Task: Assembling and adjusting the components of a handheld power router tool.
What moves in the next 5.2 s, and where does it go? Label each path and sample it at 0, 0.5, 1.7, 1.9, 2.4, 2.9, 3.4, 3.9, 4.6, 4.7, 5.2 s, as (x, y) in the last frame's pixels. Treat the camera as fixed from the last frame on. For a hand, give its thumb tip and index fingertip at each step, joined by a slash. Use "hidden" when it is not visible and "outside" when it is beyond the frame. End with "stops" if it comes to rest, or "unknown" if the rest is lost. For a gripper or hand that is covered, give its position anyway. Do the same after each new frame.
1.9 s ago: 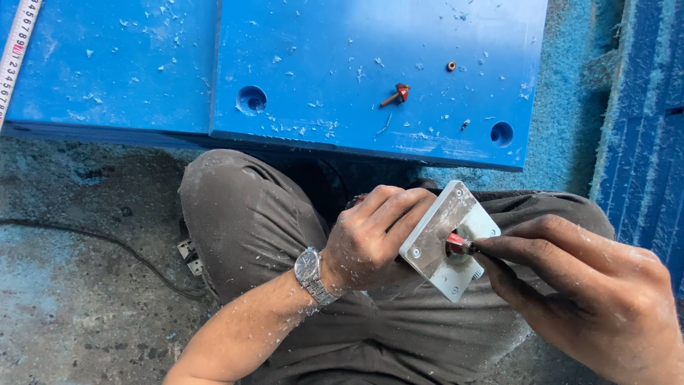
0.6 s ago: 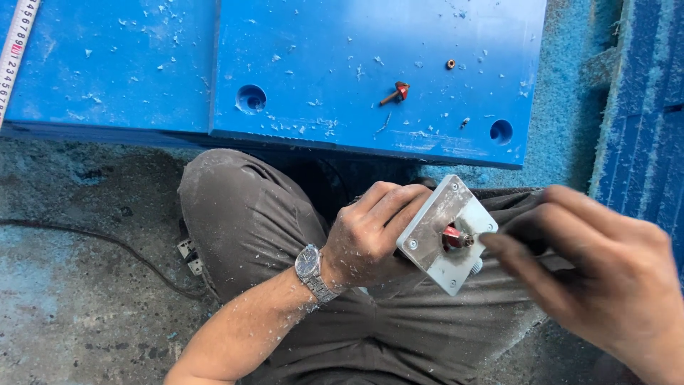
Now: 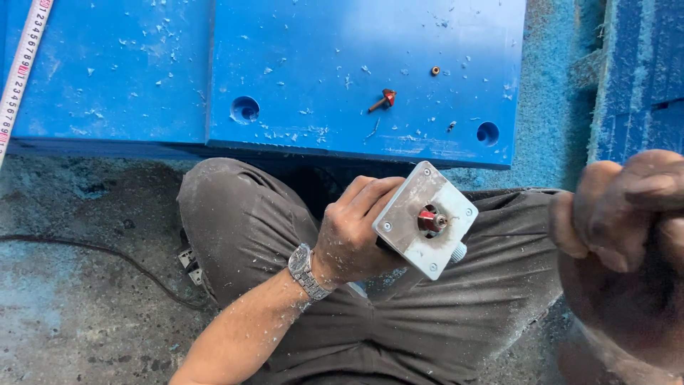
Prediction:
handheld router with square metal base: (425, 220) (425, 221) (425, 217) (425, 217) (425, 214) (424, 211) (422, 210) stops
thin L-shaped hex key: hidden (484, 220) (516, 226) (514, 211) (510, 212) (512, 206) (497, 204) (494, 201) (498, 190) (501, 193) (496, 181)
right hand: (681, 217)/(633, 209) (604, 217)/(561, 202) (573, 218)/(544, 170) (558, 212)/(546, 182) (504, 219)/(504, 195) (487, 210)/(514, 200) (476, 208)/(507, 196) (472, 206)/(493, 191) (485, 197)/(486, 183) (487, 200)/(494, 188) (483, 184)/(496, 179)

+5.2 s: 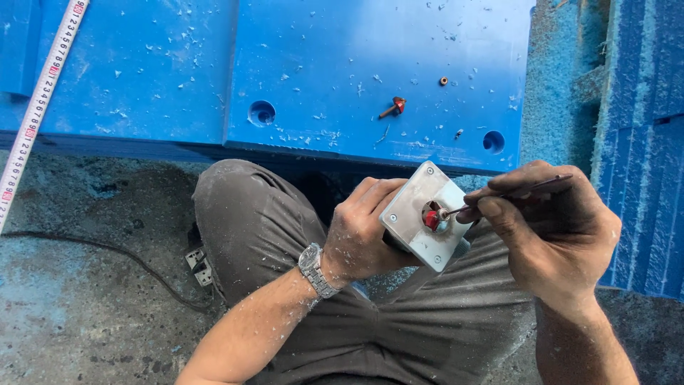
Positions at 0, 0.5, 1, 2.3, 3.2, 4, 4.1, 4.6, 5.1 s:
handheld router with square metal base: (429, 216) (431, 217) (417, 200) (419, 203) (427, 210) (424, 213) (424, 214) (425, 216) (426, 219)
thin L-shaped hex key: (507, 195) (514, 193) (470, 176) (471, 168) (495, 182) (460, 187) (458, 189) (452, 194) (446, 197)
left hand: (433, 251)/(413, 188) (431, 253)/(417, 193) (429, 243)/(412, 184) (404, 240)/(422, 197) (415, 218)/(424, 192) (421, 217)/(429, 197) (422, 218)/(430, 198) (422, 221)/(430, 199) (424, 227)/(434, 200)
right hand: (494, 197)/(507, 193) (494, 198)/(503, 183) (458, 185)/(460, 171) (453, 177)/(466, 166) (504, 182)/(480, 171) (461, 199)/(465, 183) (464, 198)/(467, 183) (478, 203)/(483, 179) (480, 221)/(465, 182)

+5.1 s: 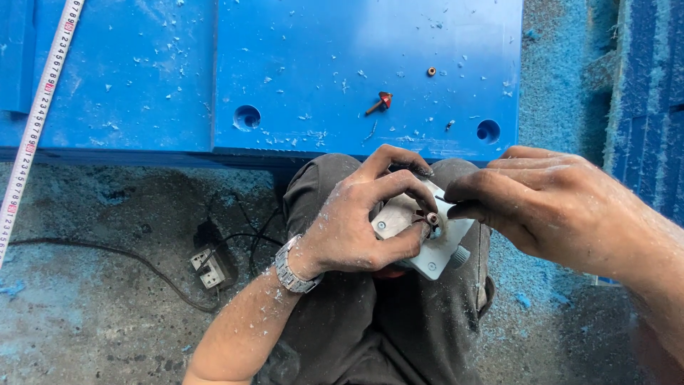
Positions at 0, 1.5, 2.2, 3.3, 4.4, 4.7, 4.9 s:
handheld router with square metal base: (423, 228) (426, 243) (426, 236) (426, 237) (429, 234) stops
thin L-shaped hex key: (449, 202) (476, 148) hidden hidden hidden (495, 166) (496, 165)
left hand: (421, 236)/(430, 208) (424, 252)/(435, 211) (426, 251)/(434, 212) (425, 251)/(435, 215) (430, 276)/(432, 213) (379, 255)/(393, 223) (389, 278)/(410, 205)
right hand: (485, 226)/(468, 186) (489, 237)/(448, 236) (474, 239)/(452, 213) (469, 243)/(449, 218) (475, 224)/(449, 209) (478, 232)/(449, 209) (478, 233)/(449, 211)

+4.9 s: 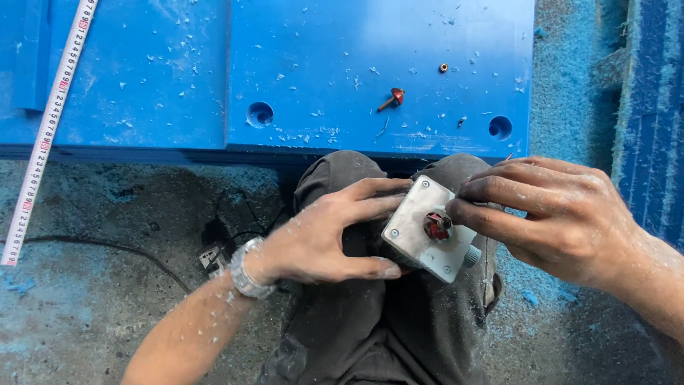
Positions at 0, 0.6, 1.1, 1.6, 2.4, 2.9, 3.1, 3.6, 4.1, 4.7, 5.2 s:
handheld router with square metal base: (433, 229) (436, 239) (432, 232) (429, 230) (428, 235) (427, 239) (427, 241) (428, 242) (424, 244) (427, 247) (429, 242)
thin L-shaped hex key: (506, 160) hidden hidden (476, 194) hidden hidden hidden hidden hidden hidden hidden
left hand: (392, 276)/(414, 202) (426, 274)/(428, 220) (426, 269)/(422, 212) (423, 269)/(424, 220) (438, 277)/(429, 218) (440, 275)/(426, 219) (440, 275)/(428, 223) (440, 277)/(427, 227) (440, 279)/(425, 232) (440, 283)/(431, 237) (441, 281)/(432, 230)
right hand: (484, 230)/(455, 208) (476, 246)/(465, 215) (467, 235)/(466, 219) (463, 234)/(466, 219) (517, 207)/(532, 210) (456, 124)/(461, 111) (461, 129)/(469, 120) (543, 119)/(556, 108) (433, 79)/(436, 69) (408, 105)/(401, 88) (416, 124)/(399, 98)

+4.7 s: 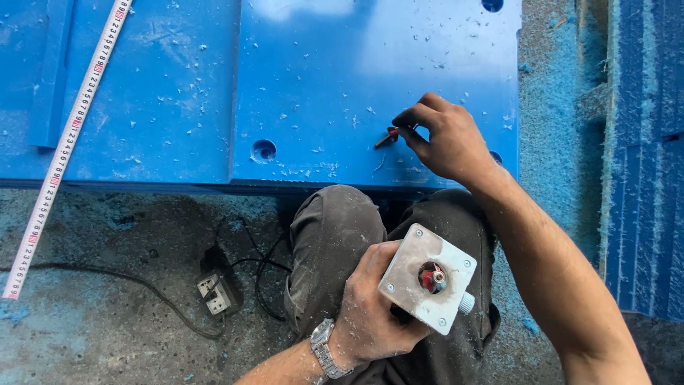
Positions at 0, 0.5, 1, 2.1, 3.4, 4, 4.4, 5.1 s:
handheld router with square metal base: (427, 278) (429, 273) (424, 259) (420, 256) (430, 259) (432, 266) (433, 275) (431, 272)
thin L-shaped hex key: hidden hidden hidden hidden hidden (482, 215) (515, 201) (483, 223)
red router bit with metal shank: (389, 136) (390, 142) (427, 132) stops
left hand: (440, 314)/(431, 269) (441, 312)/(432, 262) (422, 298)/(419, 269) (424, 294)/(411, 248) (420, 304)/(429, 260) (419, 302)/(431, 268) (420, 307)/(438, 261) (421, 308)/(434, 271)
right hand: (407, 136)/(400, 120) (415, 154)/(398, 128) (437, 141)/(436, 122) (454, 286)/(440, 247) (469, 263)/(454, 230) (472, 263)/(466, 247) (488, 292)/(457, 275) (479, 285)/(454, 267)

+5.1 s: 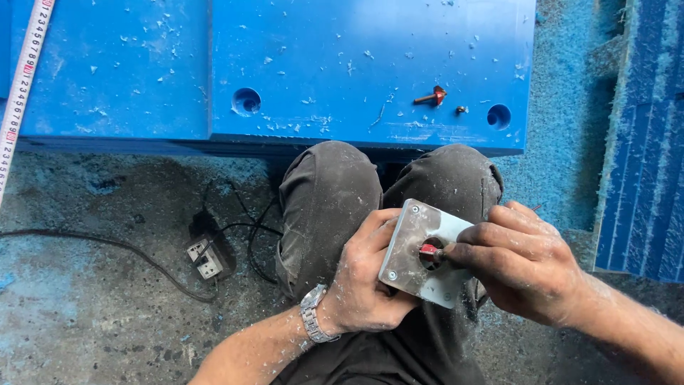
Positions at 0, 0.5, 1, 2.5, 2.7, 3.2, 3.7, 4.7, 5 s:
thin L-shaped hex key: (483, 201) (481, 202) (481, 197) (478, 205) (480, 203) (483, 207) (521, 188) (501, 196) (505, 201)
left hand: (416, 289)/(432, 251) (420, 288)/(432, 251) (423, 281)/(435, 244) (431, 280)/(435, 238) (431, 278)/(437, 238) (432, 281)/(439, 235) (437, 291)/(447, 241) (436, 293)/(449, 243) (433, 297)/(448, 243)
right hand: (477, 265)/(452, 248) (461, 266)/(454, 249) (461, 263)/(456, 249) (445, 258)/(460, 251) (443, 259)/(459, 252) (498, 264)/(516, 262) (486, 264)/(470, 257) (516, 307)/(485, 290) (525, 302)/(475, 281)

